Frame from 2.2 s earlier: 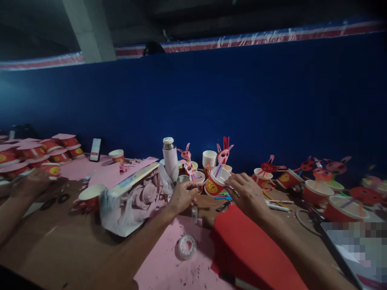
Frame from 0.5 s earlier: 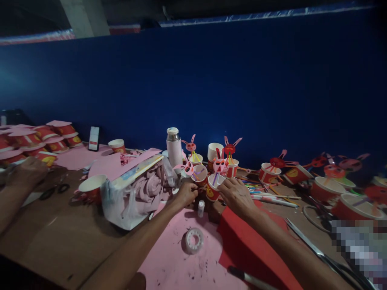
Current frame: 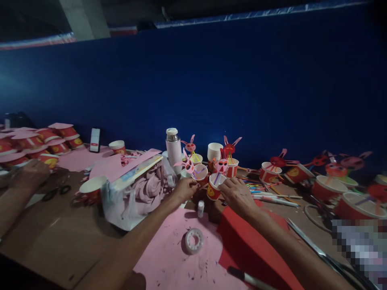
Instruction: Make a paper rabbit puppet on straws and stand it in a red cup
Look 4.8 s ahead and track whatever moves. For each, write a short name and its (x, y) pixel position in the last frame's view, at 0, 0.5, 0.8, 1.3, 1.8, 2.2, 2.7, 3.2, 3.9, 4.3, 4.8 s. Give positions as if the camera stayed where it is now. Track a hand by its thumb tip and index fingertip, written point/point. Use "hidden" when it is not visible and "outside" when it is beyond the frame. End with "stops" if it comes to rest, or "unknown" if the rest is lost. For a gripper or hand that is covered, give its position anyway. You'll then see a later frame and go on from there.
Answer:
left hand: (201, 185)/(199, 188) (200, 177)/(198, 178) (194, 183)/(196, 184) (196, 190)/(195, 195) (195, 194)/(195, 197) (197, 193)/(196, 198) (200, 197)/(199, 201) (198, 199)/(201, 203) (202, 194)/(201, 195) stops
right hand: (221, 190)/(220, 191) (222, 191)/(220, 191) (221, 191)/(219, 192) (220, 191)/(218, 192) (218, 190)/(214, 188) (218, 194)/(213, 195) (205, 197)/(201, 201) (202, 198)/(201, 203) (206, 197)/(205, 203) (204, 198)/(206, 198) (203, 200)/(206, 198)

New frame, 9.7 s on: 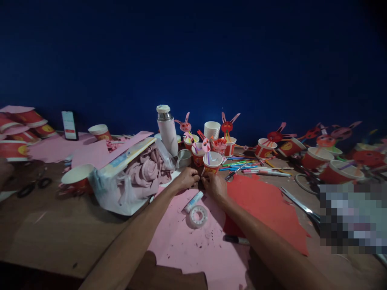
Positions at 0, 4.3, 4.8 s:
right hand: (202, 178)/(205, 177) (201, 170)/(200, 171) (200, 171)/(199, 172)

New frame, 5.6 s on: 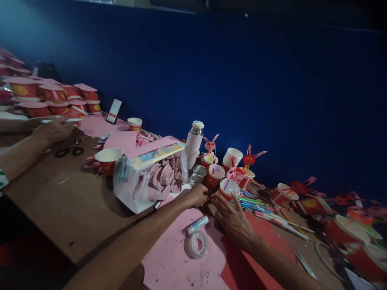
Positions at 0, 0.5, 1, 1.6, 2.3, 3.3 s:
right hand: (217, 217)/(213, 213) (216, 212)/(209, 207) (216, 212)/(210, 207) (216, 209)/(211, 206) (225, 215)/(221, 214) (216, 204)/(213, 202)

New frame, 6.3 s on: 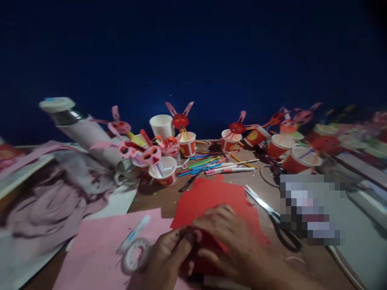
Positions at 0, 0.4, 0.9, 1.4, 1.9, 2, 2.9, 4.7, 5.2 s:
white glue stick: (134, 234) (134, 234) (134, 234) (129, 236) (132, 230) (134, 227) (172, 224) (171, 230) (174, 231)
small pink paper oval: hidden (198, 235) (193, 236) hidden hidden hidden (136, 204) (134, 208) (137, 207)
left hand: (196, 236)/(197, 240) (195, 236)/(200, 252) (191, 240)/(198, 244) (37, 286)/outside (69, 256)/(80, 253) (72, 253)/(82, 252) (153, 228)/(141, 202) (145, 238)/(134, 202) (150, 236)/(137, 203)
right hand: (198, 252)/(191, 231) (204, 231)/(199, 215) (200, 240)/(196, 227) (136, 243)/(127, 242) (126, 236)/(127, 232) (126, 233)/(129, 230) (180, 225)/(186, 250) unknown

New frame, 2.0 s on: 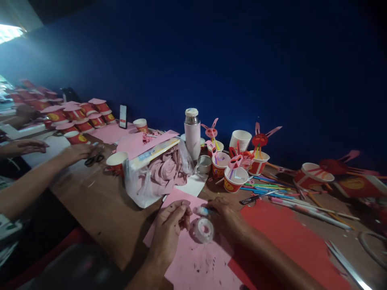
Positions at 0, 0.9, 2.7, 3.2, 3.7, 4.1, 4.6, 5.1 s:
white glue stick: (203, 211) (247, 227) (246, 232) (246, 234) (250, 235) (264, 230) (264, 233) (263, 235)
small pink paper oval: hidden (234, 194) (227, 196) (228, 197) (237, 201) (243, 209) (246, 211) (246, 213)
left hand: (188, 204)/(189, 206) (249, 220)/(233, 194) (245, 223)/(220, 192) (244, 224)/(222, 193) (248, 228)/(236, 200) (243, 231)/(240, 207) (245, 235)/(244, 211) (241, 234)/(246, 214)
right hand: (205, 211)/(203, 210) (270, 232)/(266, 258) unknown

